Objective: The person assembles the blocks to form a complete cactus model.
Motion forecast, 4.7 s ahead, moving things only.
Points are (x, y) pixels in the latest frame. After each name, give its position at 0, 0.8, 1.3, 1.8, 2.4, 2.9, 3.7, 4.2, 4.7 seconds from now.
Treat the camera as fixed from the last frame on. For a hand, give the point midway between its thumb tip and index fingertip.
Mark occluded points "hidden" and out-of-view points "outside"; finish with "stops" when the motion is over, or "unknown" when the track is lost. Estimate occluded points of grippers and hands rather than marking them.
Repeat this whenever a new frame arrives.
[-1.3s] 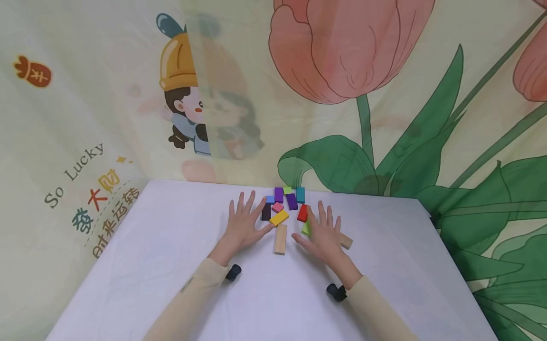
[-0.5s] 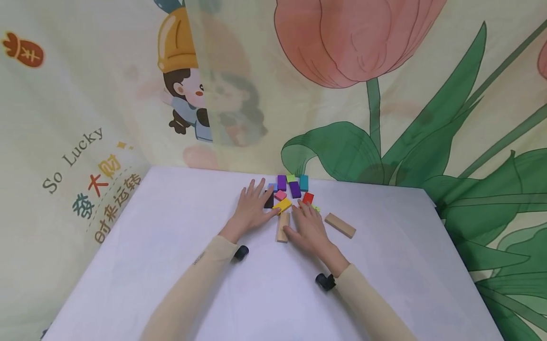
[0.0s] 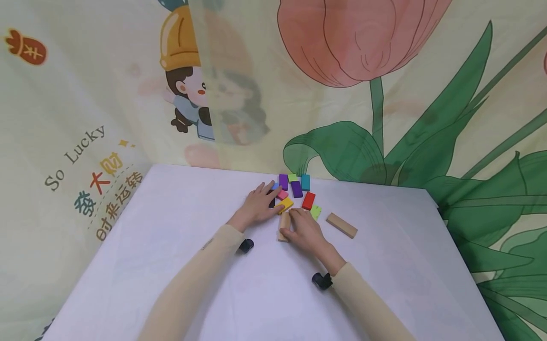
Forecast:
long wooden block: (284, 226) (283, 229) (287, 262) (297, 297) (299, 309) stops
long wooden block: (342, 224) (342, 224) (342, 224) (342, 224) (342, 224) (338, 222) (310, 245) (299, 262) (298, 266)
right hand: (283, 221) (283, 222) (286, 248) (296, 285) (316, 246) (336, 218) (313, 231) (297, 250) (296, 253)

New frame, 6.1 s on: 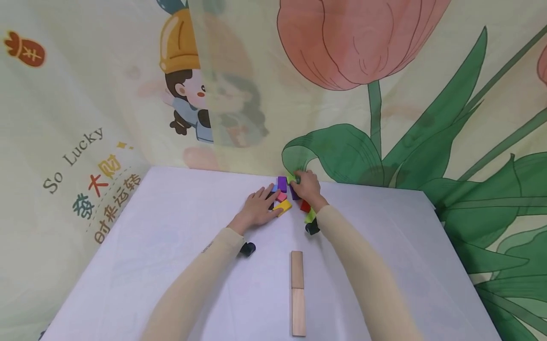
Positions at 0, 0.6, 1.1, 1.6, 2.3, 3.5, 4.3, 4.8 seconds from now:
small lime green square block: (291, 178) (291, 179) (298, 196) (297, 237) (296, 246) stops
lime green rectangular block: (311, 216) (311, 216) (311, 216) (311, 216) (311, 216) (301, 220) (296, 230) (296, 230)
right hand: (292, 178) (291, 182) (298, 194) (297, 234) (295, 243) (302, 214) (294, 225) (308, 201)

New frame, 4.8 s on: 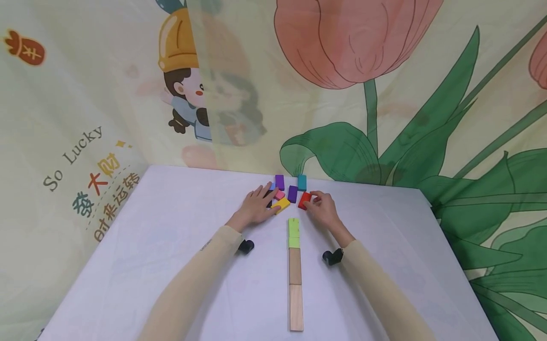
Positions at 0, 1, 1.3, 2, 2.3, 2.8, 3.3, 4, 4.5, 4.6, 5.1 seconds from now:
red block: (304, 200) (295, 209) stops
right hand: (306, 199) (296, 204) (295, 205) (294, 206) (294, 206) (295, 206) (295, 206) (295, 206) (295, 204) (296, 200) (292, 191)

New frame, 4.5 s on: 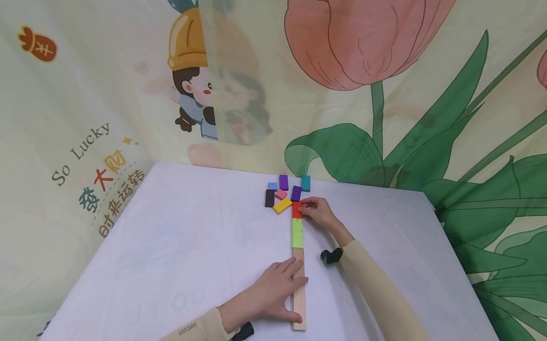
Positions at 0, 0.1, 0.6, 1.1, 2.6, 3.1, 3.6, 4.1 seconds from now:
purple block: (296, 193) (296, 193) (296, 193) (307, 185) (316, 254) stops
right hand: (299, 205) (300, 201) (296, 191) (310, 181) (321, 256) (319, 258) (322, 244) (317, 191)

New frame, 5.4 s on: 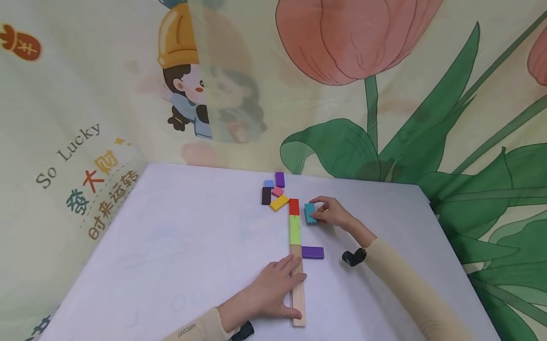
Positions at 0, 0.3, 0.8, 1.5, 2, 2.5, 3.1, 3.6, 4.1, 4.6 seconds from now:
teal block: (310, 213) (317, 227) (318, 233) stops
yellow block: (279, 203) (279, 203) (279, 203) (279, 203) (279, 203) (279, 203) (276, 201) (282, 196) (316, 212) (316, 218)
right hand: (309, 209) (315, 223) (316, 228) (316, 233) (316, 223) (292, 198) (276, 202) (281, 190) (315, 204) (315, 211)

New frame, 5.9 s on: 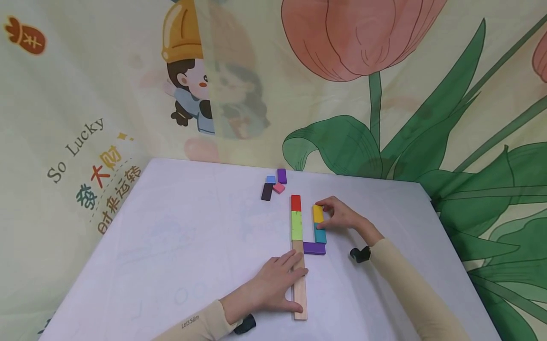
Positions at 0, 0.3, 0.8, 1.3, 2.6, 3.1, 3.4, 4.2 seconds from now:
right hand: (315, 216) (315, 215) (317, 217) (318, 243) (318, 242) (317, 242) (318, 243) (318, 223)

